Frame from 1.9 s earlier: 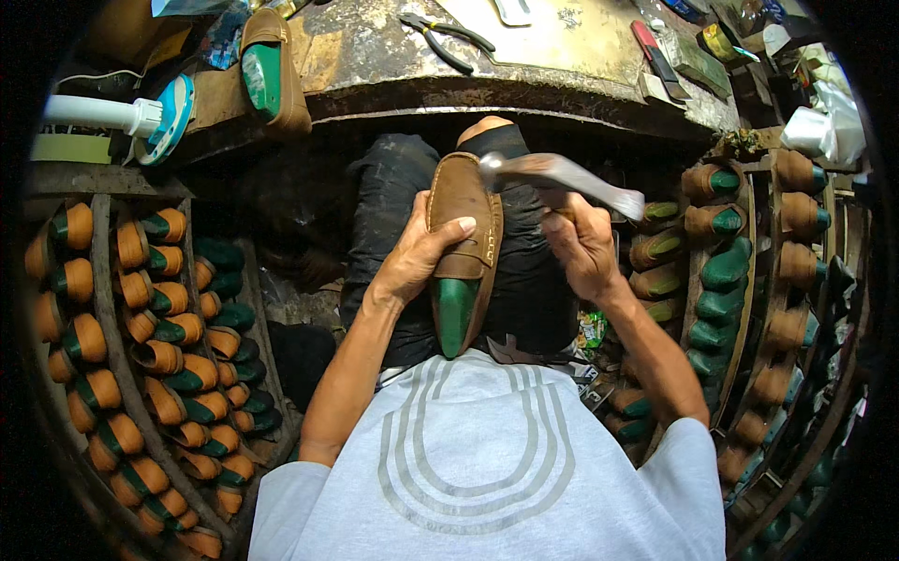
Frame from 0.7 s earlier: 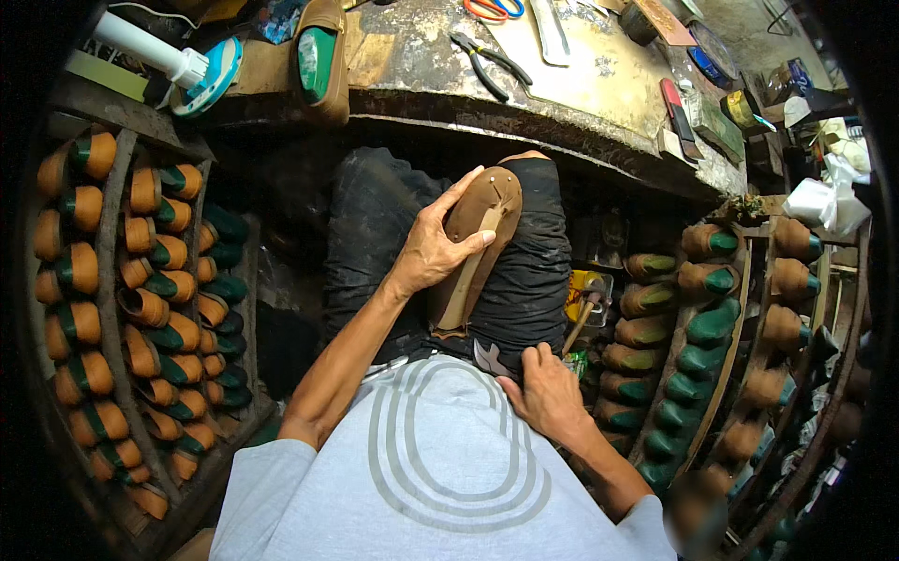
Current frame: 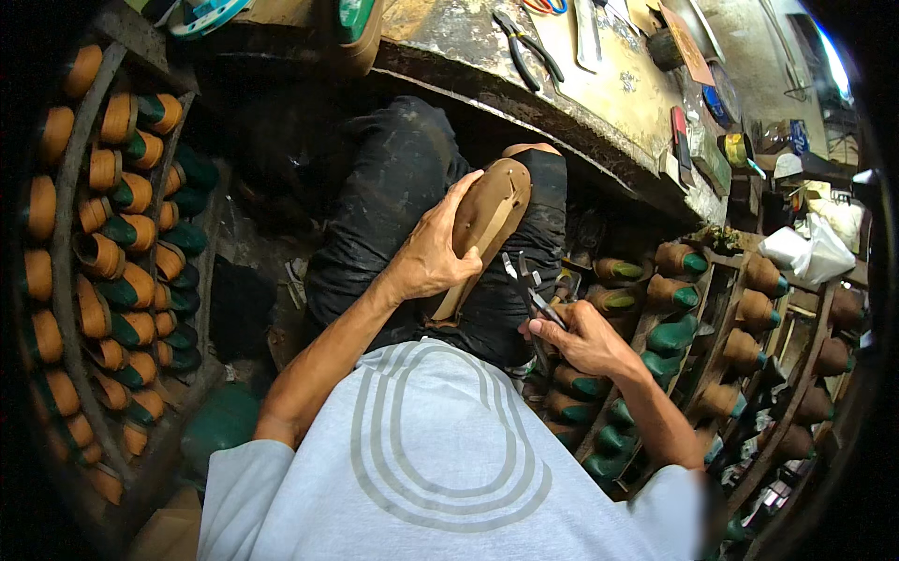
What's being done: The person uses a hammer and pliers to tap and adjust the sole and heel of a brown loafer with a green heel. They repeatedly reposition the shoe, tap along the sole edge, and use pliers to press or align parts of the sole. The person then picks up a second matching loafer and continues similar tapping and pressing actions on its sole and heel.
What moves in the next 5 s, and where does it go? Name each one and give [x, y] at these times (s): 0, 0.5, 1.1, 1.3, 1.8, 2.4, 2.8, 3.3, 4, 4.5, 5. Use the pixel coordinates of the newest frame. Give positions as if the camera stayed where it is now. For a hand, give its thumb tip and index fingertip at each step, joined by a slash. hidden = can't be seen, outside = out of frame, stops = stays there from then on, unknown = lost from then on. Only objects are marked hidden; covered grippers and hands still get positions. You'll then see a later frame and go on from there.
brown loafer on green last: [480, 238] [494, 233] [482, 247] [480, 252] [495, 227] [500, 214] [523, 217] [472, 239] [487, 237] [487, 238] [491, 247]
metal lasting pliers: [534, 300] [539, 256] [525, 276] [536, 273] [523, 284] [525, 282] [602, 279] [580, 131] [632, 85] [626, 76] [634, 69]
left hand: [474, 250]/[476, 171] [490, 262]/[479, 177] [492, 211]/[499, 179] [496, 217]/[490, 181] [512, 224]/[500, 186] [523, 212]/[494, 176] [543, 226]/[493, 168] [503, 194]/[478, 139] [515, 202]/[514, 162] [516, 205]/[515, 165] [522, 204]/[519, 163]
right hand: [528, 324]/[539, 340] [528, 282]/[550, 313] [514, 297]/[516, 326] [529, 297]/[536, 314] [516, 293]/[518, 331] [517, 291]/[515, 331] [590, 293]/[593, 325] [583, 145]/[600, 151] [627, 103]/[631, 104] [622, 91]/[628, 91] [629, 92]/[635, 91]

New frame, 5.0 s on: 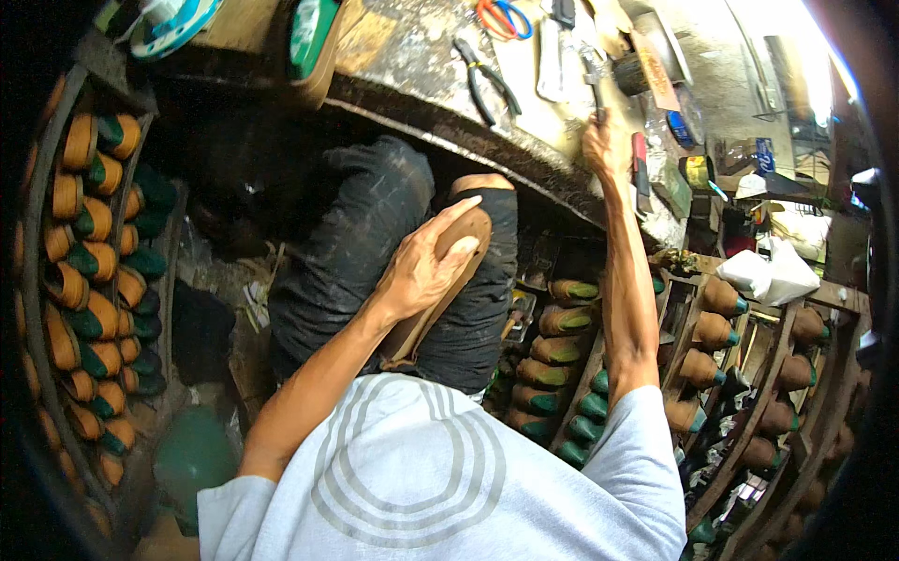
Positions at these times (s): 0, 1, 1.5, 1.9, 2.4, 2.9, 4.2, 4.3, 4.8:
brown loafer on green last: [442, 285] [481, 246] [442, 286] [435, 294] [428, 302] [427, 300] [403, 248] stops
metal lasting pliers: [597, 95] [531, 227] [505, 282] [505, 261] [476, 266] [457, 276] [444, 317] [469, 317] [413, 315]
left hand: [474, 242]/[472, 200] [490, 259]/[459, 189] [474, 243]/[446, 181] [471, 251]/[436, 185] [469, 256]/[430, 179] [460, 279]/[439, 193] [376, 237]/[361, 206] stops
right hand: [590, 119]/[597, 117] [490, 245]/[491, 254] [487, 301]/[494, 283] [496, 307]/[508, 297] [473, 300]/[483, 292] [465, 313]/[475, 297] [459, 378]/[464, 371] [475, 382]/[470, 368] [415, 335]/[397, 328]

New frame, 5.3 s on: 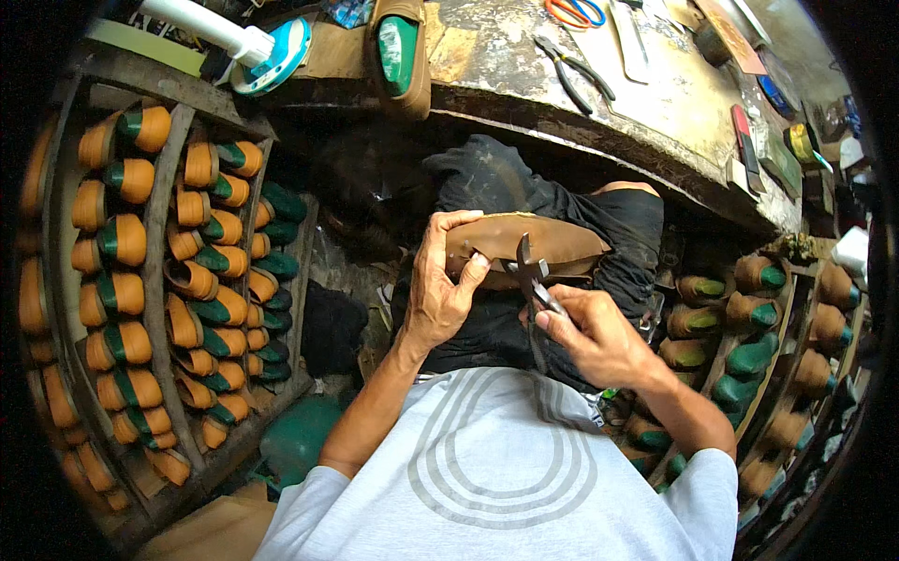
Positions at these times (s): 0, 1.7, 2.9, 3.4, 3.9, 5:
brown loafer on green last: [523, 245] [521, 252] [530, 233] [499, 230] [498, 229] [526, 236]
metal lasting pliers: [534, 292] [558, 329] [657, 101] [545, 185] [530, 187] [548, 260]
left hand: [490, 254]/[475, 217] [514, 286]/[465, 221] [509, 223]/[463, 175] [508, 229]/[460, 176] [509, 229]/[461, 178] [501, 232]/[486, 183]
right hand: [537, 315]/[534, 322] [570, 367]/[587, 383] [655, 128]/[662, 118] [517, 214]/[519, 212] [515, 231]/[521, 224] [537, 301]/[553, 282]

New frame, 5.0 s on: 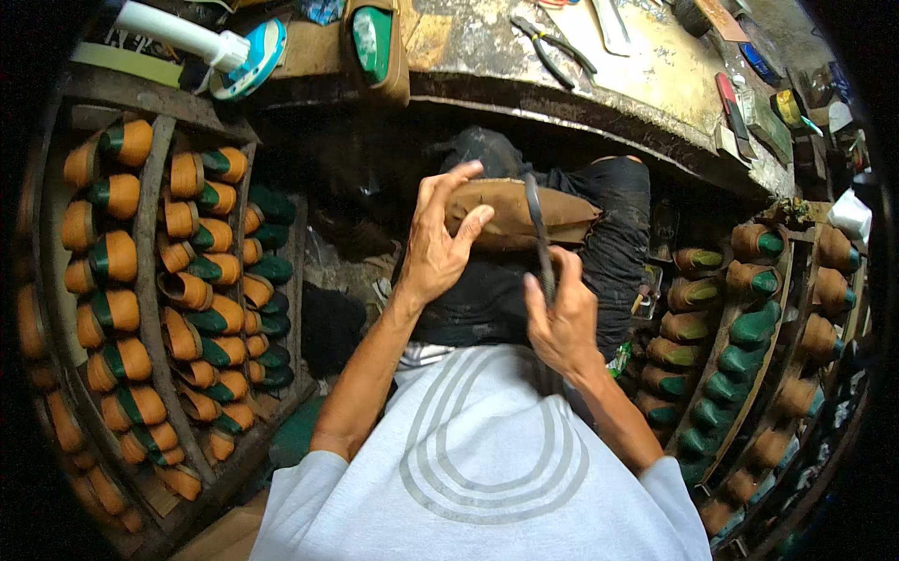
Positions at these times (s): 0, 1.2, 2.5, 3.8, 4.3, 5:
brown loafer on green last: [517, 215] [528, 224] [522, 218] [498, 225] [495, 222] [523, 224]
metal lasting pliers: [541, 238] [523, 285] [659, 69] [519, 199] [492, 192] [546, 258]
left hand: [491, 212]/[472, 164] [507, 229]/[495, 208] [497, 217]/[495, 188] [507, 221]/[493, 198] [504, 223]/[500, 194] [495, 226]/[497, 191]
right hand: [533, 280]/[548, 260] [531, 325]/[545, 338] [656, 84]/[659, 84] [525, 223]/[538, 210] [515, 227]/[526, 206] [516, 287]/[527, 290]

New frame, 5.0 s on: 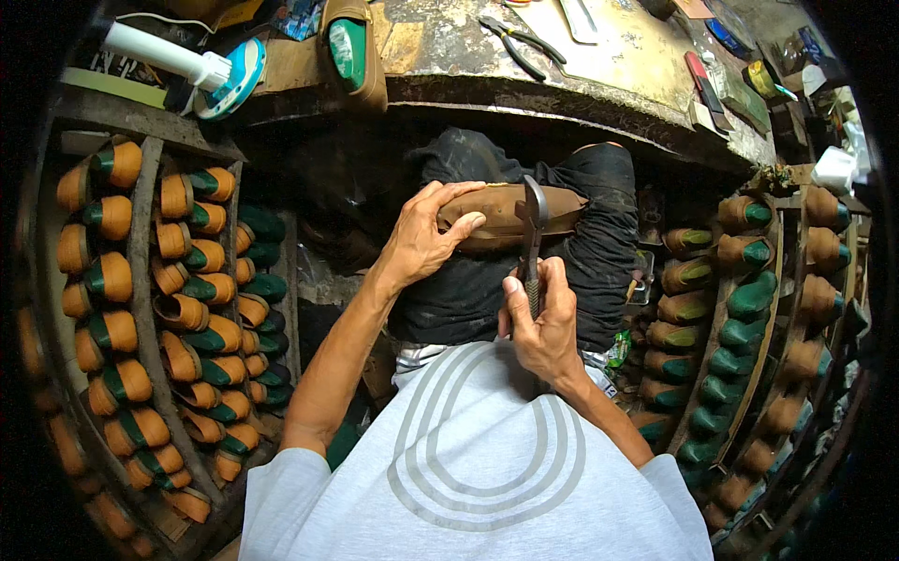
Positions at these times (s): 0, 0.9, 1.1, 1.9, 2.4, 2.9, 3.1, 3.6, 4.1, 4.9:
brown loafer on green last: [508, 216] [506, 215] [501, 214] [528, 209] [542, 215] [530, 217] [540, 241] [533, 303] [533, 298] [532, 309]
metal lasting pliers: [534, 245] [497, 236] [519, 245] [579, 233] [577, 218] [565, 238] [546, 357] hidden hidden hidden
left hand: [481, 221]/[480, 186] [473, 224]/[470, 188] [474, 217]/[475, 173] [540, 160]/[555, 128] [566, 183]/[556, 118] [529, 190]/[540, 119] [550, 280]/[527, 149] [531, 379]/[537, 235] [531, 190]/[552, 243] [525, 281]/[553, 246]
right hand: [506, 277]/[518, 278] [491, 271]/[501, 260] [518, 287]/[534, 279] [567, 273]/[550, 257] [569, 252]/[554, 249] [565, 286]/[576, 293] [557, 368]/[580, 328] [542, 336]/[560, 265] [537, 331]/[553, 268] [521, 330]/[552, 287]

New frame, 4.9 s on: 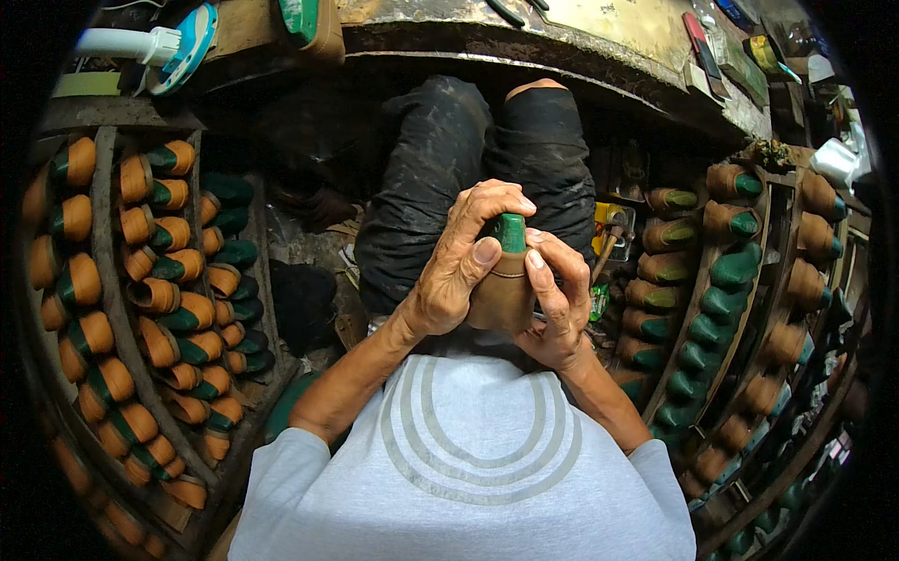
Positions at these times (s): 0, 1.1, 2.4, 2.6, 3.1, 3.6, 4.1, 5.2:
brown loafer on green last: [503, 278] [519, 235] [413, 155] [410, 141] [414, 165] [375, 182] [379, 185] [368, 185]
brown loafer on green last: hidden hidden hidden [856, 296] [585, 158] [557, 181] [565, 179] [557, 175]
left hand: [494, 250]/[527, 208] [511, 271]/[545, 189] [398, 182]/[423, 93] [385, 176]/[416, 88] [452, 215]/[408, 101] [457, 215]/[440, 119] [463, 223]/[450, 128] [454, 221]/[469, 145]

